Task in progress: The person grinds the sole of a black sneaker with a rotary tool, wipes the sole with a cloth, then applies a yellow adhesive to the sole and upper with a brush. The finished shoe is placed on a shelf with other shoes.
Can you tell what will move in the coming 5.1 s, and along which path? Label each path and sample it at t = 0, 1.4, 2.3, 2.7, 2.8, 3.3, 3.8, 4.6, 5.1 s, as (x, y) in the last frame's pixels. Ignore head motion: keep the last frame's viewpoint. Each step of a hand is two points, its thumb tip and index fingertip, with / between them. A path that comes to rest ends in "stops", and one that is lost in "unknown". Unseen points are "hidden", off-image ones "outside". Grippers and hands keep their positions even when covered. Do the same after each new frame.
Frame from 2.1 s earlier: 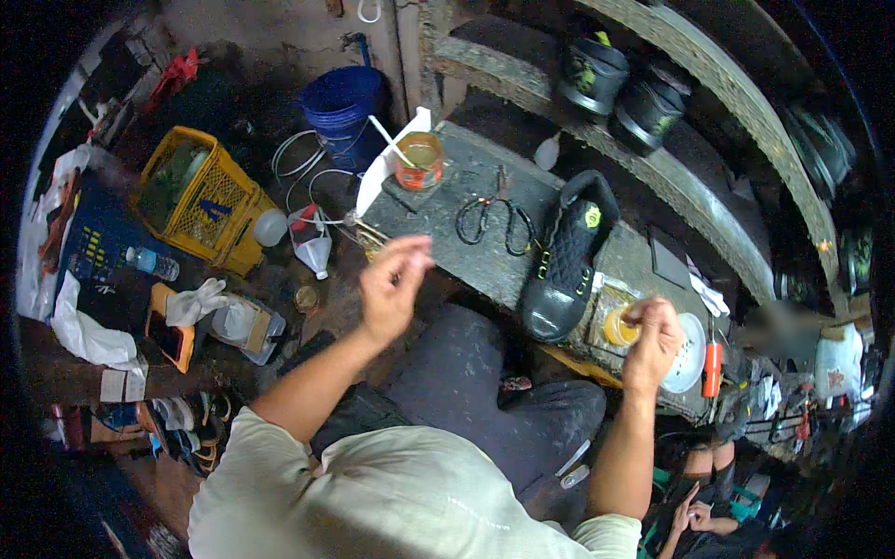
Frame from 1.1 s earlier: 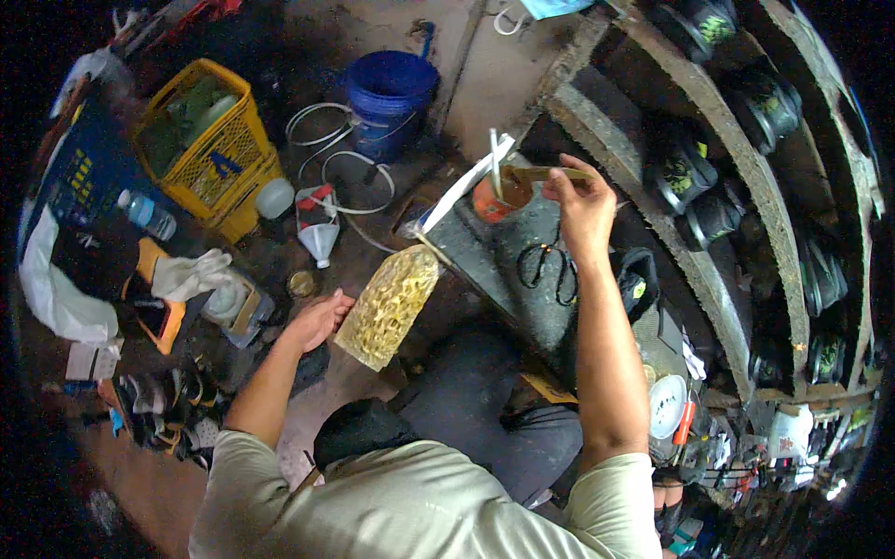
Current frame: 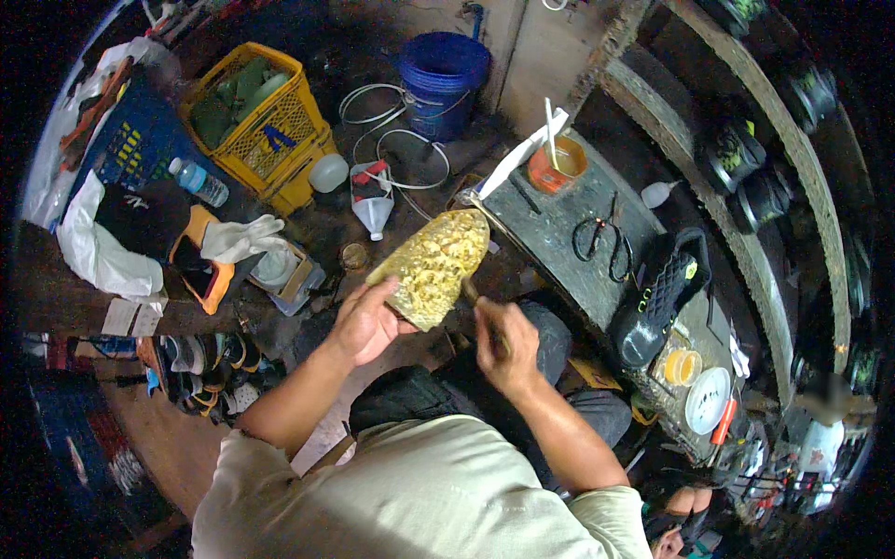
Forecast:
black sneaker with green accents: (660, 298) (660, 298) (641, 326) (679, 298) (672, 298) (647, 321) (636, 335) (684, 368) (715, 379)
glue-crusted flat brush: (482, 312) (701, 379) (701, 386) (697, 386) (711, 386) (695, 389) (696, 388) (721, 431) (731, 448)
yellow glue-crusted plastic bag: (432, 267) (500, 251) stops
left hand: (391, 276)/(418, 264) (635, 329)/(655, 358) (595, 363)/(662, 266) (651, 351)/(706, 249) (646, 352)/(697, 250) (615, 385)/(646, 260) (601, 386)/(646, 290) (618, 343)/(673, 328) (636, 390)/(696, 367)
right hand: (482, 310)/(483, 302) (700, 378)/(706, 372) (715, 389)/(711, 383) (708, 391)/(708, 380) (709, 392)/(709, 381) (714, 397)/(710, 386) (709, 396)/(706, 386) (717, 440)/(733, 433) (722, 458)/(744, 455)

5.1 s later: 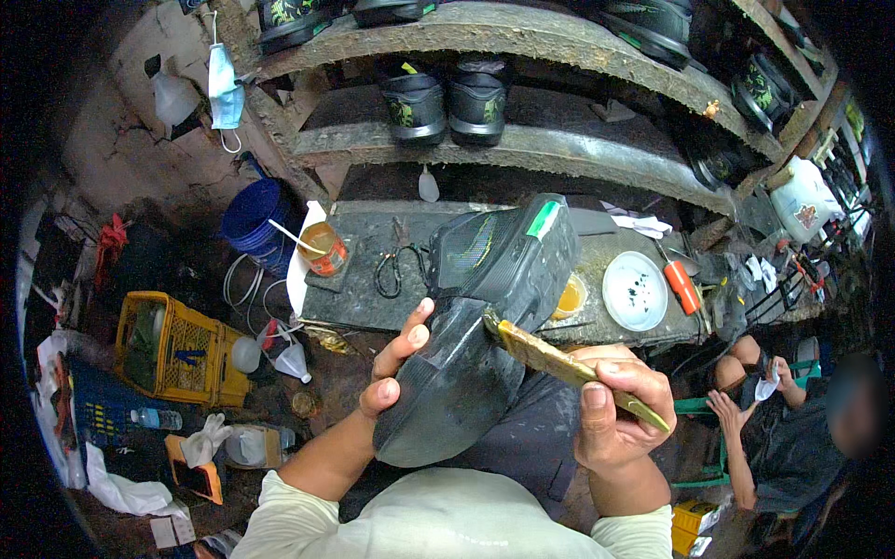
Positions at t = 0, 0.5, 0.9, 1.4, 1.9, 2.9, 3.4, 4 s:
black sneaker with green accents: (475, 324) (473, 324) (473, 324) (473, 328) (476, 330) (461, 333) (457, 342) (444, 345)
glue-crusted flat brush: (573, 370) (558, 402) (547, 421) (558, 400) (549, 416) (526, 446) (531, 422) (524, 423)
left hand: (366, 401)/(418, 339) (442, 395)/(421, 345) (446, 381)/(422, 337) (457, 387)/(428, 340) (464, 386)/(430, 321) (460, 368)/(436, 302) (470, 372)/(418, 298) (463, 387)/(407, 299)
right hand: (577, 385)/(599, 366) (554, 416)/(581, 399) (549, 431)/(577, 417) (554, 420)/(583, 403) (539, 436)/(569, 421) (524, 465)/(537, 451) (527, 445)/(546, 429) (533, 445)/(540, 424)

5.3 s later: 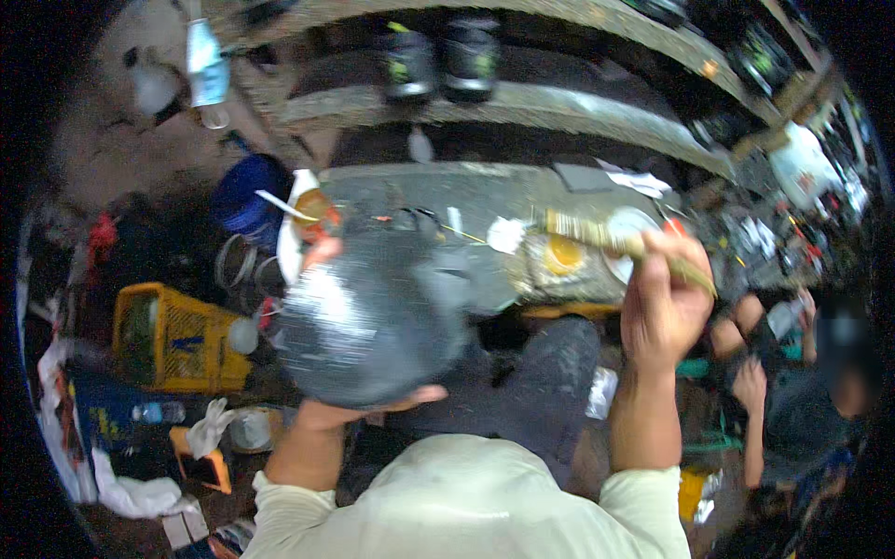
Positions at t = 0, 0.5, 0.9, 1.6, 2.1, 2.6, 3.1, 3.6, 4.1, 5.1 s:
black sneaker with green accents: (385, 310) (376, 309) (417, 319) (458, 343) (458, 340) (456, 339) (456, 342) (453, 345) (451, 352) (440, 360)
glue-crusted flat brush: (615, 245) (604, 239) (621, 241) (594, 280) (594, 294) (581, 312) (561, 336) (557, 350) (581, 301) (583, 347)
left hand: (437, 396)/(324, 254) (269, 292)/(325, 245) (384, 231)/(438, 245) (447, 280)/(497, 267) (460, 283)/(509, 265) (464, 270)/(508, 256) (468, 260)/(506, 257) (483, 234)/(520, 263) (489, 236)/(523, 265) (494, 226)/(527, 269)
right hand: (623, 271)/(622, 257) (599, 240)/(597, 232) (619, 243)/(613, 237) (600, 291)/(603, 267) (600, 306)/(606, 285) (582, 327)/(591, 305) (557, 354)/(570, 332) (549, 365)/(558, 348) (583, 321)/(591, 300) (568, 374)/(582, 348)

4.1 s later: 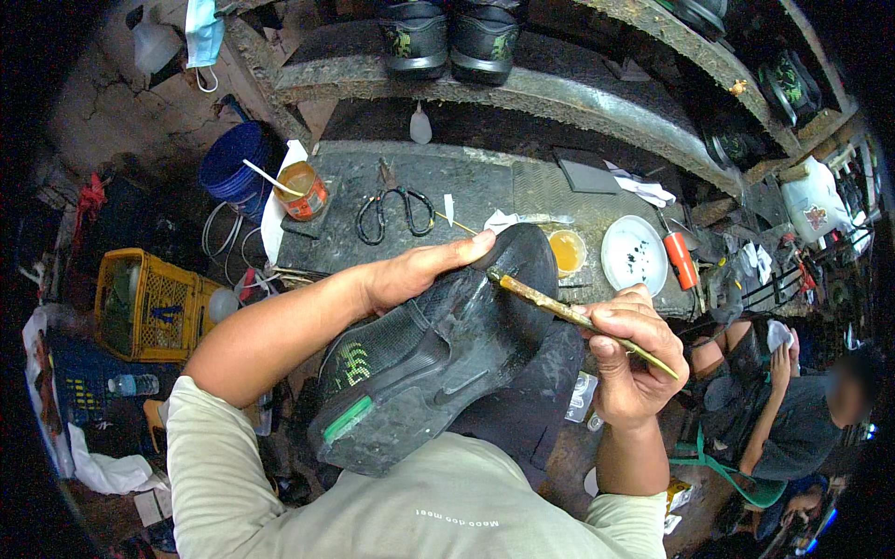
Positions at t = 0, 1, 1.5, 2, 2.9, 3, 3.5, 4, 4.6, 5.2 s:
black sneaker with green accents: (431, 352) (419, 360) (419, 361) (420, 361) (416, 354) (415, 356) (414, 361) (412, 362) (412, 359) (405, 359)
glue-crusted flat brush: (580, 320) (577, 372) (569, 384) (570, 387) (587, 346) (574, 375) (576, 380) (593, 390) (578, 410) (602, 348)
left hand: (485, 232)/(517, 266) (491, 222)/(521, 272) (489, 219)/(519, 266) (489, 217)/(517, 274) (478, 215)/(513, 262) (479, 218)/(515, 268) (474, 219)/(515, 268) (470, 216)/(514, 265) (462, 213)/(506, 263) (451, 213)/(499, 256)
right hand: (579, 341)/(592, 320) (557, 398)/(576, 374) (553, 406)/(565, 384) (551, 412)/(562, 389) (573, 368)/(585, 349) (563, 390)/(571, 375) (573, 402)/(574, 379) (585, 413)/(593, 389) (577, 431)/(575, 409) (592, 369)/(601, 347)

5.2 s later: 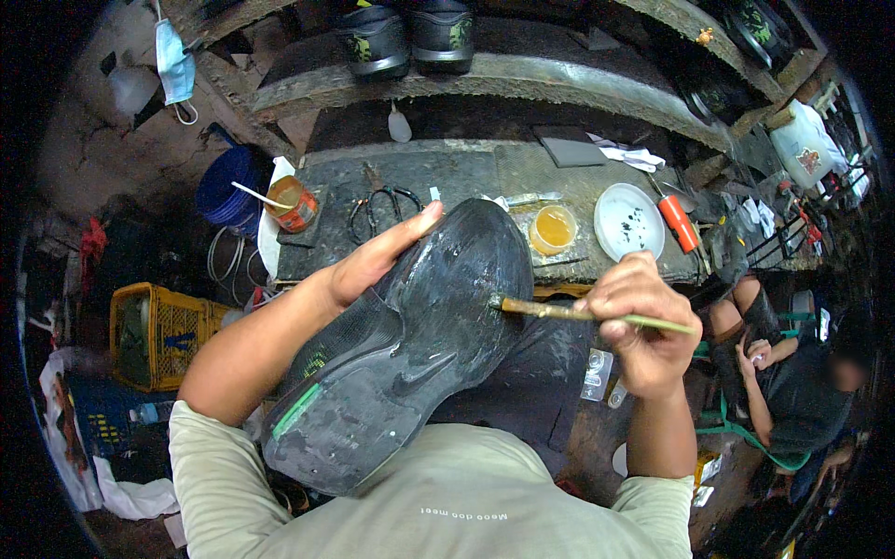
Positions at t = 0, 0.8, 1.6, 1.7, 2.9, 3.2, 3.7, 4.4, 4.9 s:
black sneaker with green accents: (400, 349) (382, 300) (408, 301) (410, 302) (415, 304) (414, 305) (411, 304) (382, 333) (416, 291)
glue-crusted flat brush: (590, 314) (582, 222) (591, 265) (586, 269) (548, 318) (539, 340) (540, 344) (595, 291) (547, 275)
left hand: (427, 201)/(482, 237) (304, 240)/(399, 234) (332, 252)/(402, 239) (332, 254)/(403, 239) (335, 259)/(413, 247) (335, 259)/(412, 245) (323, 258)/(401, 239) (405, 329)/(397, 263) (412, 325)/(376, 326)
right hand: (582, 338)/(588, 314) (583, 226)/(585, 217) (617, 256)/(604, 242) (608, 262)/(597, 246) (532, 325)/(533, 306) (524, 351)/(522, 330) (530, 352)/(527, 326) (617, 294)/(617, 268) (537, 277)/(559, 262)

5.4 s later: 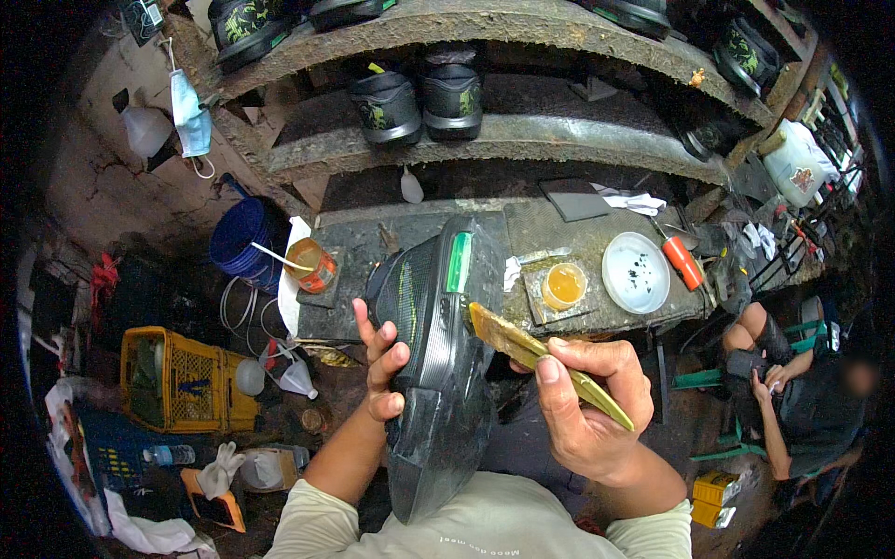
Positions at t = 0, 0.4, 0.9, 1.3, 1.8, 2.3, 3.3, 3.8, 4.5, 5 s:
glue-crusted flat brush: (547, 363) (554, 377) (566, 389) (564, 405) (557, 443) (593, 381) (580, 375) (579, 374) (574, 405) (615, 392)
right hand: (534, 364)/(554, 350) (542, 379)/(564, 364) (557, 387)/(571, 374) (551, 404)/(566, 388) (542, 441)/(561, 423) (603, 389)/(613, 371) (581, 381)/(593, 363) (573, 377)/(585, 359) (569, 409)/(583, 390) (648, 417)/(647, 371)

